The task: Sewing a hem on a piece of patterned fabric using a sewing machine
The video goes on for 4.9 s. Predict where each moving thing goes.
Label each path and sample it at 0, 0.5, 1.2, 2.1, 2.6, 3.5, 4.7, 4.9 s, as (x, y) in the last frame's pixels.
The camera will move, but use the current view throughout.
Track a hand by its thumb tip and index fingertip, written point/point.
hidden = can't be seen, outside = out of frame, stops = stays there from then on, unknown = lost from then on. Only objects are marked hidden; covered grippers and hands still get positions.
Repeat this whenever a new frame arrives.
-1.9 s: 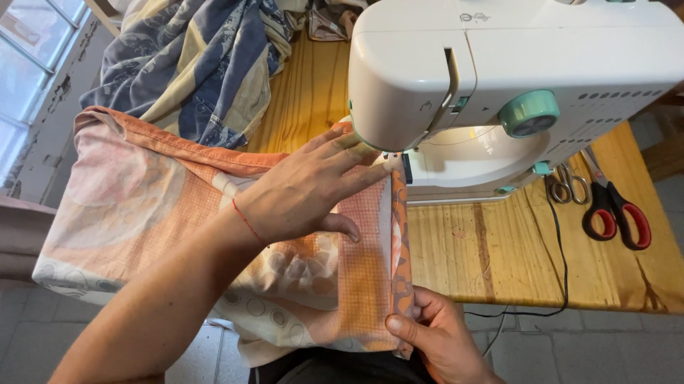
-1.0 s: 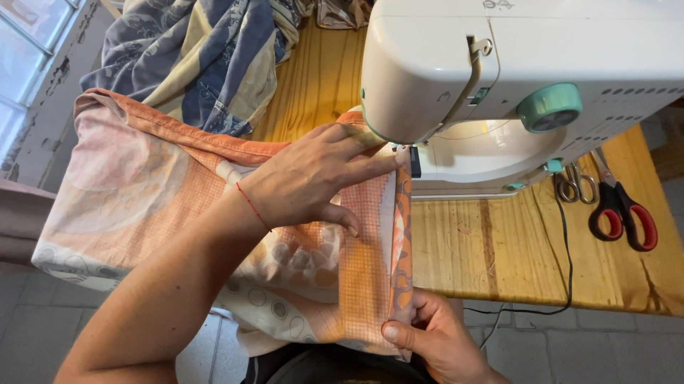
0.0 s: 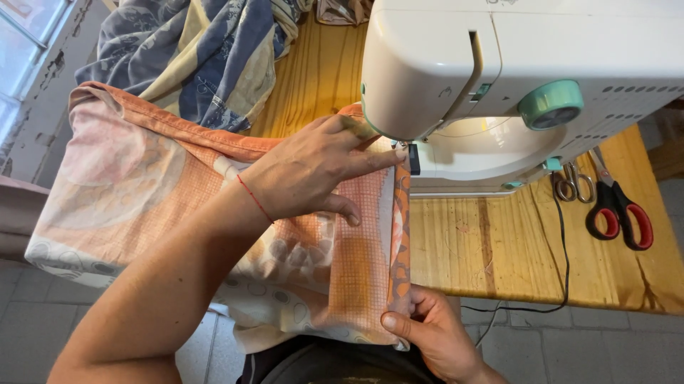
orange and white patterned fabric: (262, 240) (261, 239) (238, 217) (246, 222) (248, 220) (250, 221) (255, 235) (256, 232)
left hand: (354, 232)/(404, 155) (350, 231)/(408, 152) (384, 217)/(371, 215) (394, 301)/(392, 306) (388, 299)/(389, 310) (385, 310)/(379, 327) (355, 221)/(401, 156) (355, 222)/(402, 154)
right hand: (382, 315)/(396, 326) (382, 312)/(381, 311) (379, 317)/(393, 324) (375, 317)/(389, 343) (427, 333)/(420, 309) (390, 291)/(388, 292) (389, 302)/(391, 308) (390, 302)/(394, 310)

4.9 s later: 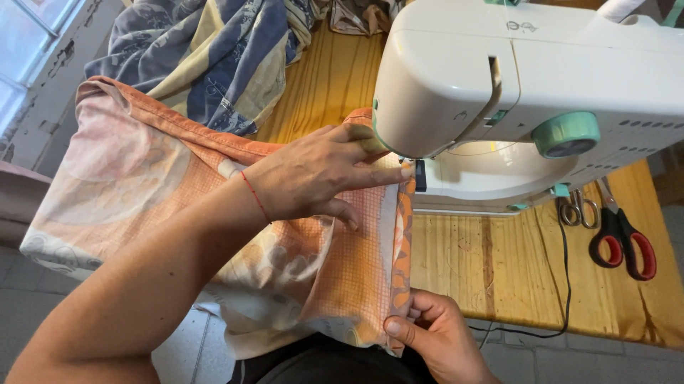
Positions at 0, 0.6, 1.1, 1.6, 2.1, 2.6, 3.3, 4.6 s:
blue and cream patterned fabric: (208, 62) (208, 62) (208, 62) (208, 62) (208, 62) (208, 62) (208, 62) (172, 94)
left hand: (357, 236)/(409, 171) (356, 238)/(407, 174) (354, 237)/(407, 174) (356, 242)/(410, 176) (358, 238)/(412, 173) (355, 236)/(411, 169) (357, 240)/(407, 172) (275, 125)/(284, 98)
right hand: (387, 318)/(391, 326) (383, 316)/(391, 326) (384, 319)/(389, 325) (383, 319)/(379, 309) (383, 318)/(375, 299) (384, 315)/(397, 324) (385, 308)/(384, 307) (371, 356)/(369, 341)

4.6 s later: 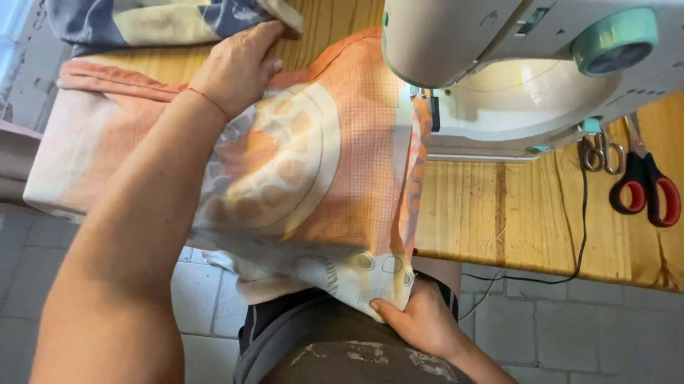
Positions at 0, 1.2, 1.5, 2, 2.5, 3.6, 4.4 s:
orange and white patterned fabric: (262, 176) (301, 148) (262, 144) (253, 154) (247, 133) (241, 152) (240, 150)
blue and cream patterned fabric: (160, 21) (96, 29) (57, 34) stops
right hand: (377, 302)/(375, 288) (378, 304)/(382, 274) (374, 305)/(379, 272) (370, 304)/(374, 268) (366, 308)/(369, 294) (440, 278)/(428, 265) (404, 273)/(400, 289)

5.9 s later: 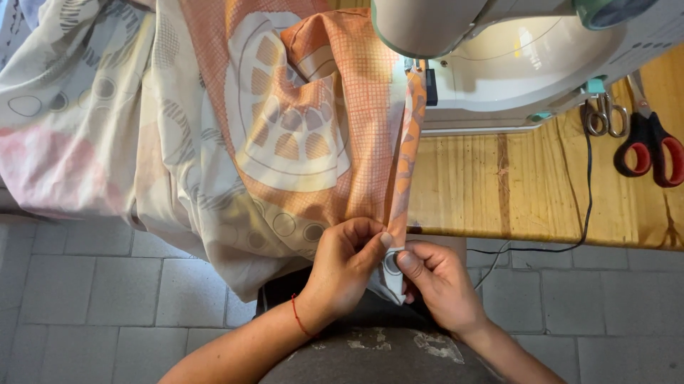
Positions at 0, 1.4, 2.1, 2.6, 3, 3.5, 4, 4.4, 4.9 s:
orange and white patterned fabric: (235, 139) (236, 136) (232, 129) (226, 128) (231, 127) (229, 132) (221, 126) (206, 133) (211, 123)
left hand: (392, 233)/(388, 249) (400, 279)/(404, 270) (398, 289)/(408, 276) (437, 312)/(432, 287) (434, 301)/(425, 284) (432, 297)/(419, 295) (430, 296)/(426, 282) (386, 177)/(411, 107) (357, 142)/(420, 82)
right hand: (398, 254)/(402, 281) (392, 290)/(391, 292) (427, 269)/(406, 264) (424, 104)/(402, 86) (433, 209)/(391, 191) (415, 121)/(390, 105) (425, 265)/(384, 244) (425, 290)/(394, 261) (439, 318)/(401, 274)

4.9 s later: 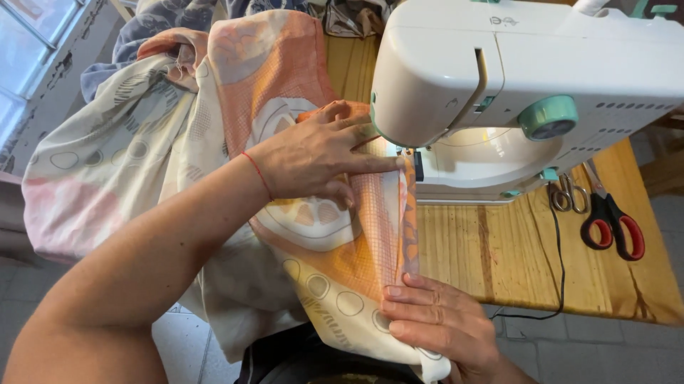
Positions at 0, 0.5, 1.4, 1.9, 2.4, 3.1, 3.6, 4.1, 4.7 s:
orange and white patterned fabric: (235, 187) (239, 187) (245, 177) (247, 176) (250, 174) (252, 175) (252, 170) stops
left hand: (355, 207)/(409, 162) (343, 211)/(406, 163) (344, 213)/(409, 163) (344, 211)/(407, 159) (345, 220)/(401, 166) (348, 208)/(406, 161) (347, 221)/(407, 168) (350, 215)/(413, 162) (349, 216)/(411, 159)
right hand: (425, 373)/(392, 331) (418, 344)/(393, 324) (415, 333)/(392, 310) (412, 330)/(391, 304) (408, 321)/(392, 299) (408, 313)/(391, 292) (403, 310)/(388, 286) (399, 307)/(390, 282) (402, 301)/(390, 274)

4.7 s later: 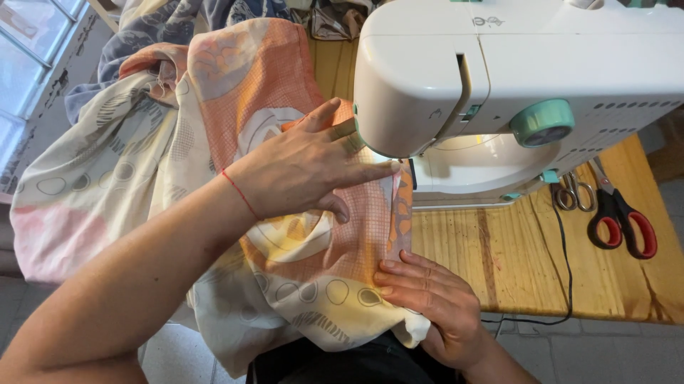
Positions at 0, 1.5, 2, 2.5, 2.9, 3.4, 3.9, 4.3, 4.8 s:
left hand: (341, 228)/(400, 167) (342, 234)/(397, 174) (341, 233)/(397, 171) (342, 228)/(398, 167) (344, 237)/(387, 174) (352, 250)/(388, 188) (367, 254)/(406, 187) (367, 256)/(390, 204) (355, 239)/(393, 177)
right hand: (395, 321)/(382, 291) (398, 307)/(381, 276) (395, 304)/(384, 271) (397, 298)/(384, 267) (403, 295)/(388, 266) (435, 297)/(411, 265) (430, 298)/(407, 266) (402, 295)/(381, 272) (408, 293)/(388, 268)

